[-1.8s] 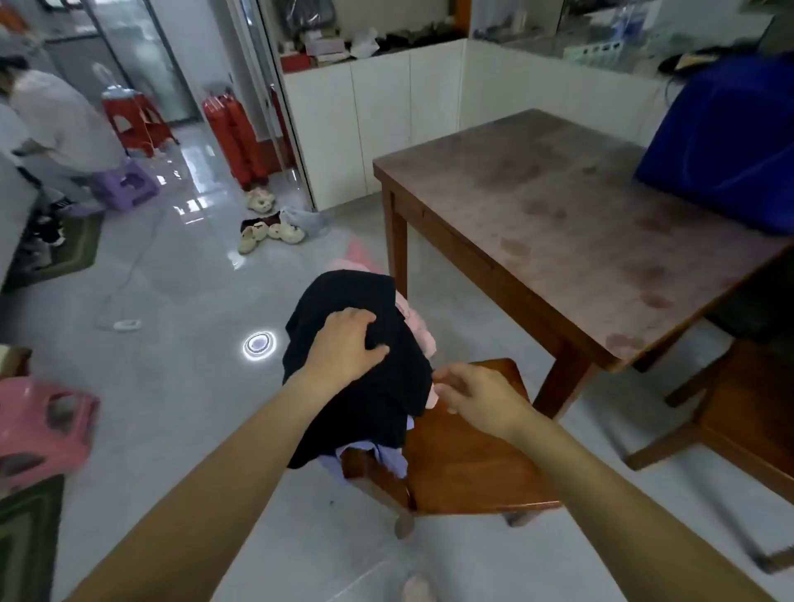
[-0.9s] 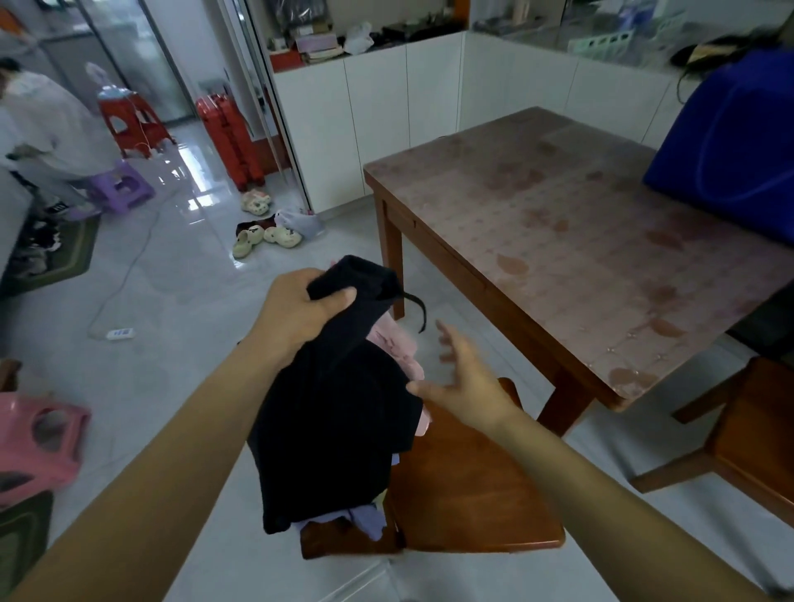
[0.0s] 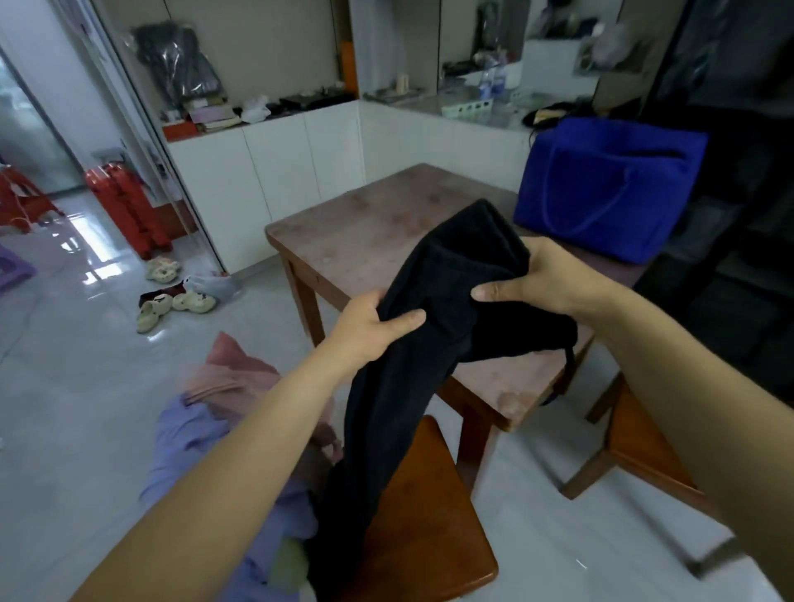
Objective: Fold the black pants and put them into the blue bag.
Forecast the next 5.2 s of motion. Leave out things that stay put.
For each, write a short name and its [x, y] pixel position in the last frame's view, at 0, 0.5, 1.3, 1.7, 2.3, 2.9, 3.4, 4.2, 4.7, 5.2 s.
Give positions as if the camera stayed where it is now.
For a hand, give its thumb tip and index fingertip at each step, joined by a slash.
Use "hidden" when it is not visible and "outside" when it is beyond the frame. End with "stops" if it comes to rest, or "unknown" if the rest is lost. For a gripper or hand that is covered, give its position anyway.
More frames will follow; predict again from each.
black pants: [409, 354] [572, 356] [591, 299] [615, 281] [619, 248] [595, 200] [557, 270] [516, 310] [513, 310] [484, 294]
left hand: [426, 311]/[421, 298] [562, 212]/[558, 219] [593, 190]/[598, 199] [628, 191]/[609, 134] [568, 191]/[554, 146] [462, 291]/[466, 297] [481, 268]/[465, 250] [413, 318]/[391, 309] [371, 329]/[377, 347] [304, 272]/[294, 274]
right hand: [469, 293]/[467, 261] [567, 265]/[572, 248] [628, 213]/[626, 207] [638, 176]/[650, 141] [625, 109]/[626, 98] outside [667, 172]/[696, 165] [595, 285]/[607, 278] [612, 270]/[631, 266] [611, 248]/[632, 265]

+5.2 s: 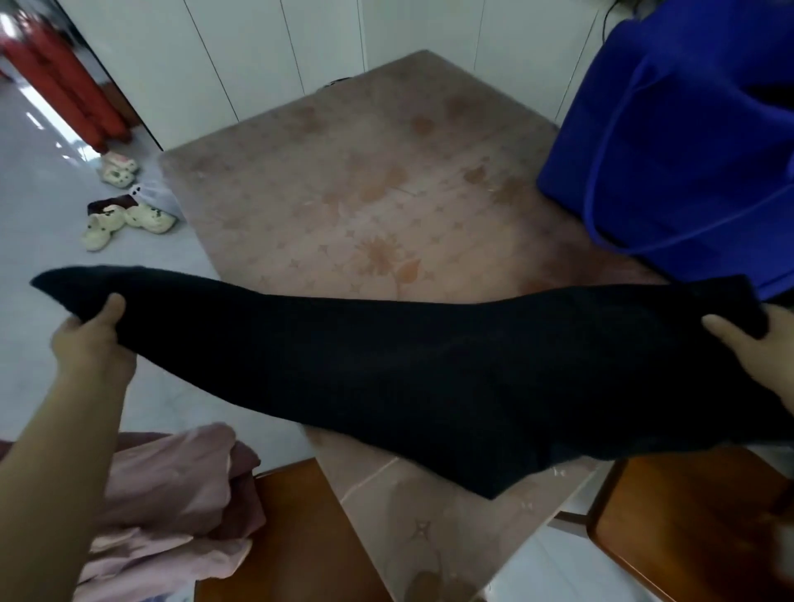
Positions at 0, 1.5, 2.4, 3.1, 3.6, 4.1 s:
black pants: [434, 372] [496, 383] [428, 367] [387, 375] [405, 383] [508, 404]
left hand: [125, 297]/[116, 293] [452, 378]/[448, 344] [507, 338]/[480, 267] [317, 349]/[285, 297] [348, 377]/[322, 322] [440, 383]/[445, 329]
right hand: [700, 313]/[725, 330] [654, 345]/[696, 300] [579, 391]/[573, 365] [461, 371]/[481, 335] [477, 378]/[469, 349] [582, 420]/[577, 387]

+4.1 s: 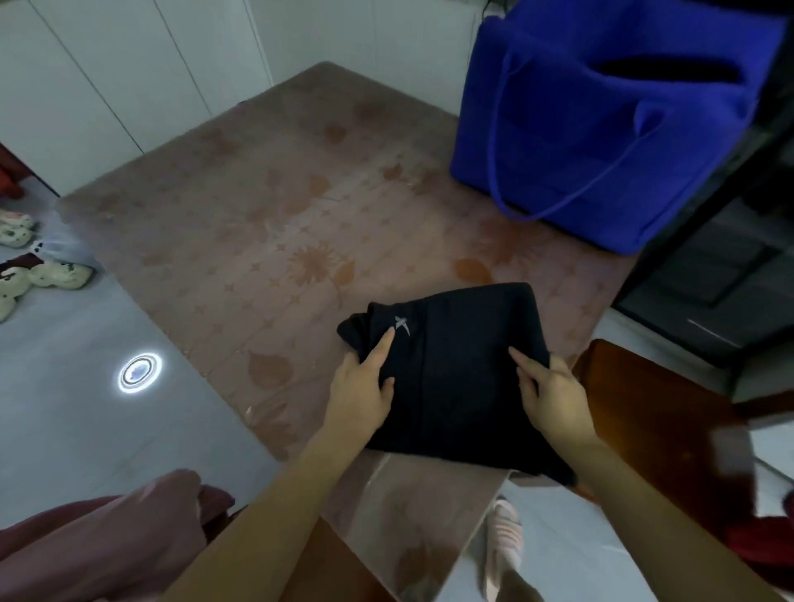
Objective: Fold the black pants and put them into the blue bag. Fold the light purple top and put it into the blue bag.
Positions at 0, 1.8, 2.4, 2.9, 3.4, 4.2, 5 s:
black pants: [457, 375] [581, 153] [570, 166] [572, 165] [690, 72] hidden hidden
left hand: [392, 370]/[386, 318] [544, 149]/[566, 121] [529, 180]/[524, 140] [514, 161]/[541, 138] [684, 73]/[674, 56] outside outside
right hand: [523, 374]/[513, 346] [630, 172]/[622, 170] [627, 188]/[617, 168] [611, 177]/[606, 176] outside outside outside

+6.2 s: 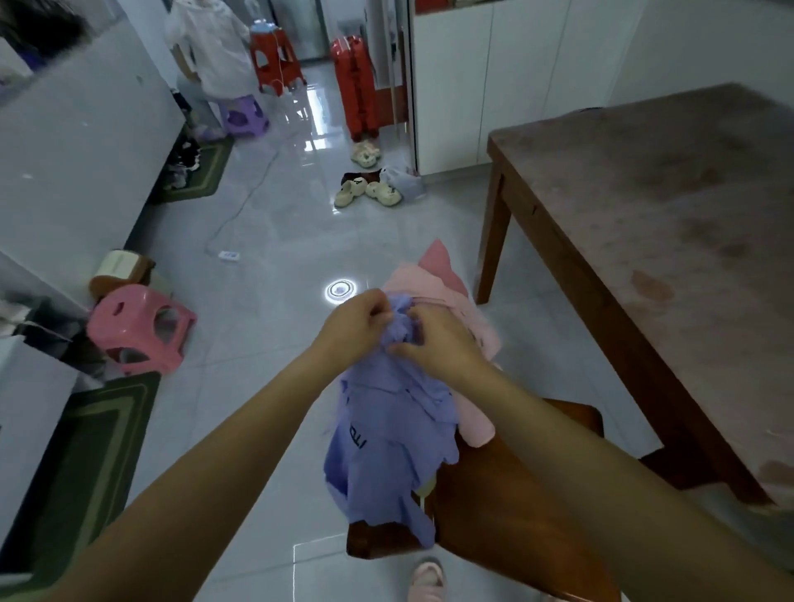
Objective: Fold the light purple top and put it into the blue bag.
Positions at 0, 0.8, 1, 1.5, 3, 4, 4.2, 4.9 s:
light purple polo shirt: [391, 422] [420, 412] [500, 398] [779, 397] outside outside outside outside
left hand: [386, 313]/[385, 320] [539, 321]/[502, 311] [598, 273]/[581, 236] [732, 421]/[694, 390] outside outside outside outside
right hand: [390, 341]/[403, 330] [486, 350]/[509, 274] [566, 302]/[579, 325] outside outside outside outside outside

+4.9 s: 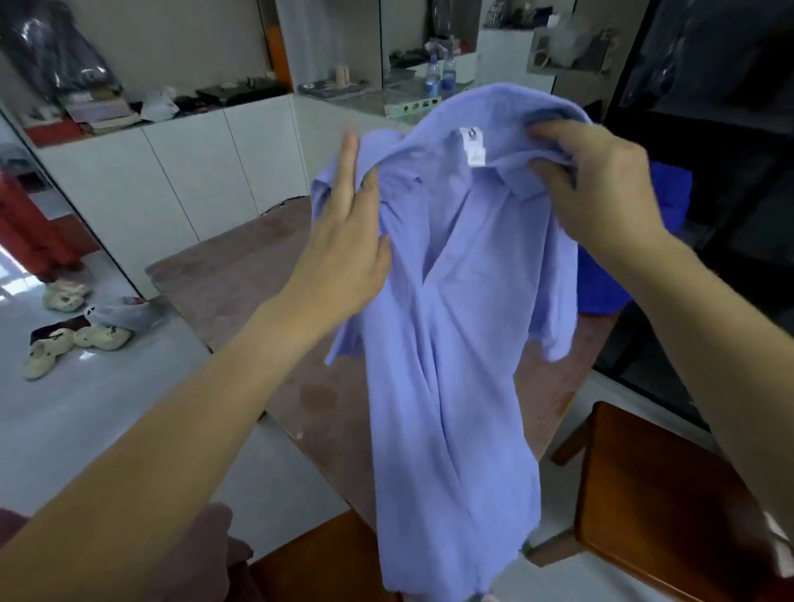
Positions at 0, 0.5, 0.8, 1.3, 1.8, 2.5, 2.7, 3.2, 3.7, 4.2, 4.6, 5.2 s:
light purple polo shirt: [449, 341] [418, 334] [422, 359] [420, 364] [418, 354] [416, 348] [417, 354] [423, 350] [424, 359] [423, 355] [425, 362] [429, 380]
left hand: [378, 228]/[375, 163] [371, 268]/[379, 217] [339, 315]/[318, 293] [281, 290]/[273, 271] [406, 428]/[379, 412] [347, 405]/[344, 409] [327, 442]/[332, 423] [348, 415]/[342, 403] [329, 453]/[323, 432] [295, 469]/[309, 460] [326, 480]/[330, 468] [315, 505]/[327, 484]
right hand: [546, 156]/[537, 121] [416, 247]/[400, 216] [447, 288]/[450, 269] [490, 267]/[485, 252] [471, 419]/[490, 383] [510, 388]/[510, 385] [552, 399]/[554, 389] [570, 376]/[571, 370] [599, 399]/[598, 384] [603, 399]/[582, 389] [580, 389]/[567, 401] [603, 425]/[605, 423]

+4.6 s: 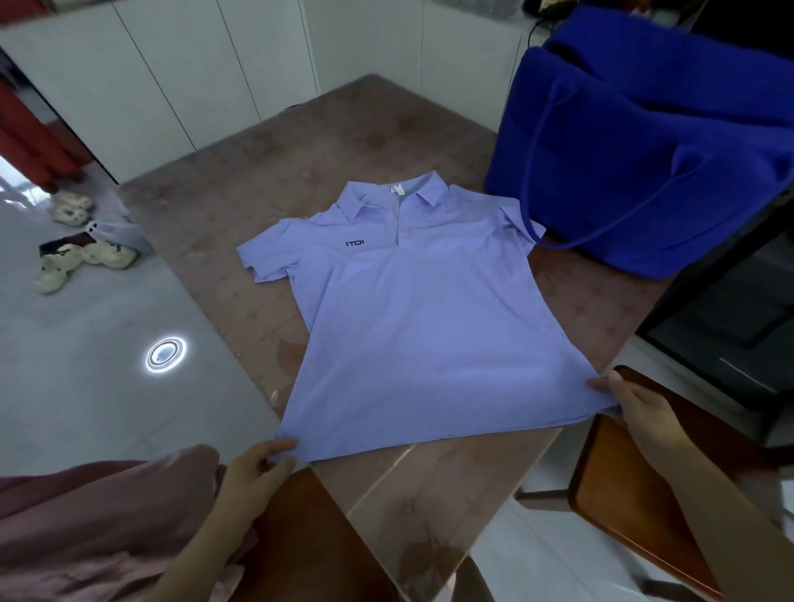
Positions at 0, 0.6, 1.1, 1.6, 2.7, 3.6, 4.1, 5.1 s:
light purple polo shirt: [424, 323] [428, 341] [428, 346] [426, 337] [420, 326] [421, 323] [415, 317] [412, 325]
left hand: [298, 452]/[303, 441] [286, 476]/[297, 459] [283, 335]/[263, 335] [283, 249]/[258, 266] [310, 210]/[306, 222] [461, 214]/[457, 216] [433, 242]/[424, 228] [307, 243]/[309, 223]
right hand: [607, 375]/[589, 384] [627, 414]/[629, 410] [543, 325]/[551, 318] [483, 229]/[485, 216] [498, 200]/[504, 206] [503, 266]/[501, 267] [490, 272]/[494, 266] [344, 241]/[358, 242]

